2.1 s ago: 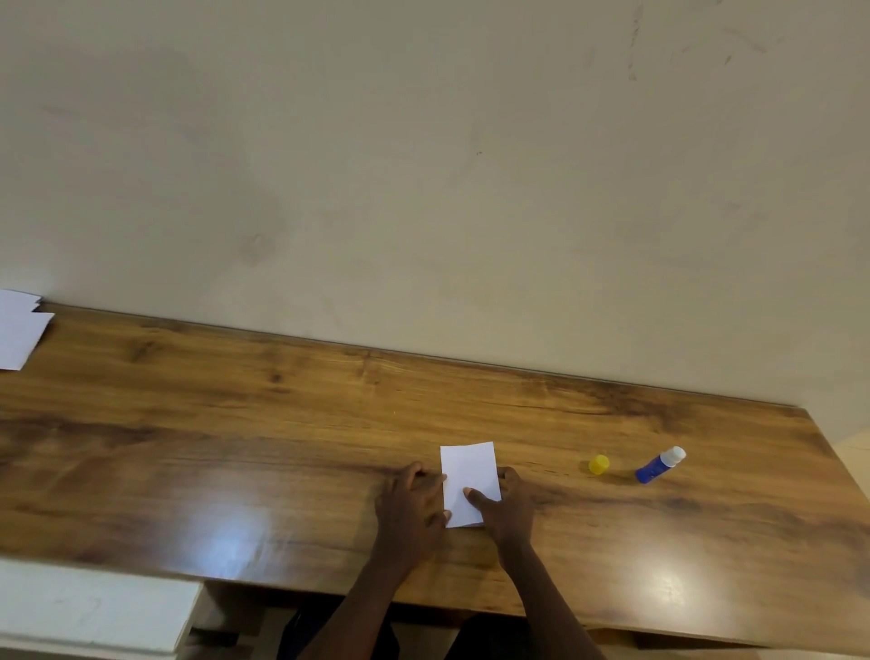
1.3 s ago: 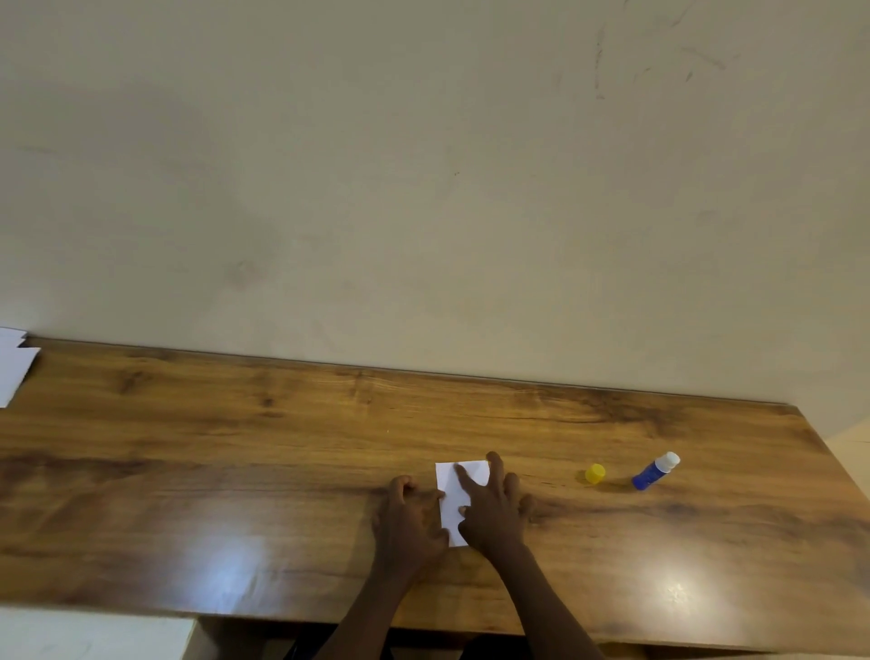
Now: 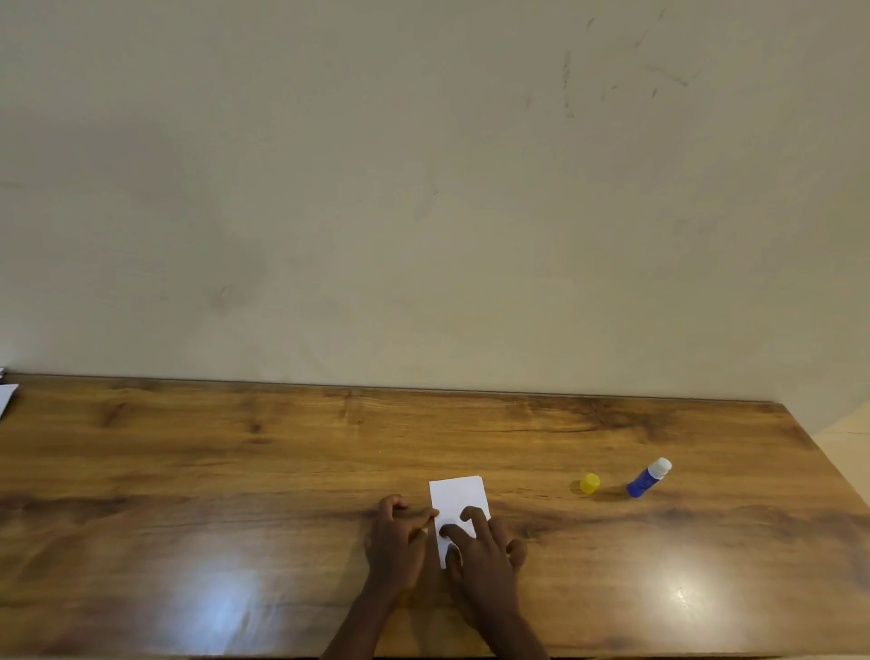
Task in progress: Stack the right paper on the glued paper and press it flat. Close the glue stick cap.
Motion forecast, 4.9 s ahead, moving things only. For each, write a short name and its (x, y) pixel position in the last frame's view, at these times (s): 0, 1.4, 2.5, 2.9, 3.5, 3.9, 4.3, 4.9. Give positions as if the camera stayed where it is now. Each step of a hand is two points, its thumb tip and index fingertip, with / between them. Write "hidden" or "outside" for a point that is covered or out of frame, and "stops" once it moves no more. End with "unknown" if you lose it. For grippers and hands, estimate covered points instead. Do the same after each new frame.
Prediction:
small white paper sheet: (461, 518) (475, 468) (474, 458) stops
blue glue stick: (648, 478) (648, 478) (643, 475) (624, 394) (551, 134) (532, 56) (519, 56) (528, 42)
left hand: (421, 519)/(429, 499) (443, 532)/(424, 479) (608, 486)/(591, 451) (573, 371)/(586, 360) (582, 78)/(561, 106) outside/(549, 12) outside/(534, 18) outside
right hand: (452, 538)/(441, 515) (497, 476)/(495, 456) (632, 482)/(640, 469) (610, 395)/(610, 404) (533, 136)/(528, 157) (573, 72)/(505, 126) (615, 62)/(508, 104) (577, 59)/(486, 104)

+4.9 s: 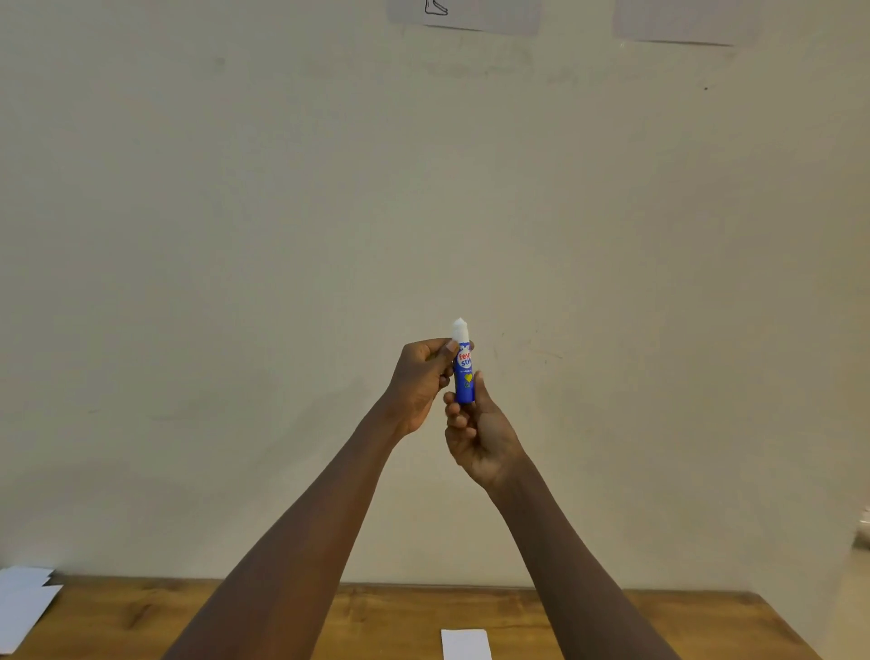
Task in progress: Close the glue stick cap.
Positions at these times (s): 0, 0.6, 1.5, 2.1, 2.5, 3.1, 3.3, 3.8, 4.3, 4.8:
blue glue stick: (464, 365) (469, 357) (469, 353) (461, 363) (461, 365) (462, 368) (458, 372) (458, 371) (465, 379) (469, 385)
left hand: (452, 340)/(470, 346) (457, 334)/(477, 340) (455, 328)/(471, 333) (444, 334)/(458, 349) (444, 337)/(461, 345) (443, 343)/(460, 358) (440, 344)/(455, 361) (438, 347)/(453, 363) (450, 351)/(462, 363) (454, 358)/(463, 366)
right hand: (482, 374)/(446, 393) (484, 366)/(463, 379) (490, 366)/(461, 377) (488, 372)/(443, 388) (469, 378)/(451, 387) (472, 371)/(456, 386) (465, 373)/(449, 403) (464, 381)/(461, 386) (480, 389)/(455, 397) (496, 385)/(459, 412)

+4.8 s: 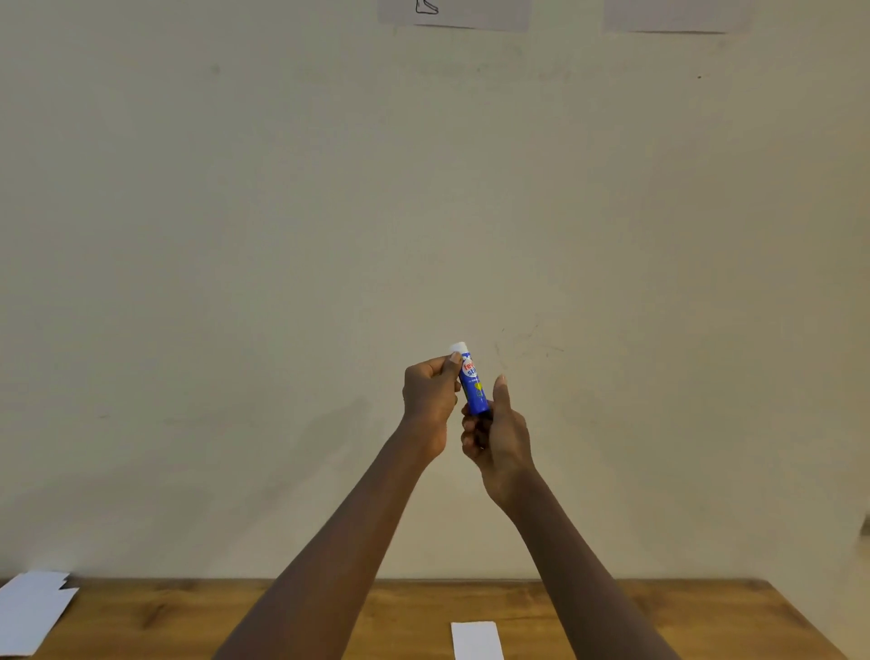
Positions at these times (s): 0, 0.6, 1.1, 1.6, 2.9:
blue glue stick: (470, 380) (467, 388) (453, 398) (464, 388) (564, 555)
yellow glue stick cap: hidden (429, 370) (423, 359) hidden (572, 531)
left hand: (455, 353)/(464, 362) (424, 353)/(427, 337) (437, 352)/(448, 330) (457, 343)/(480, 342) (467, 554)/(439, 501)
right hand: (496, 379)/(461, 406) (474, 385)/(448, 403) (458, 395)/(444, 410) (461, 391)/(441, 415) (562, 566)/(565, 566)

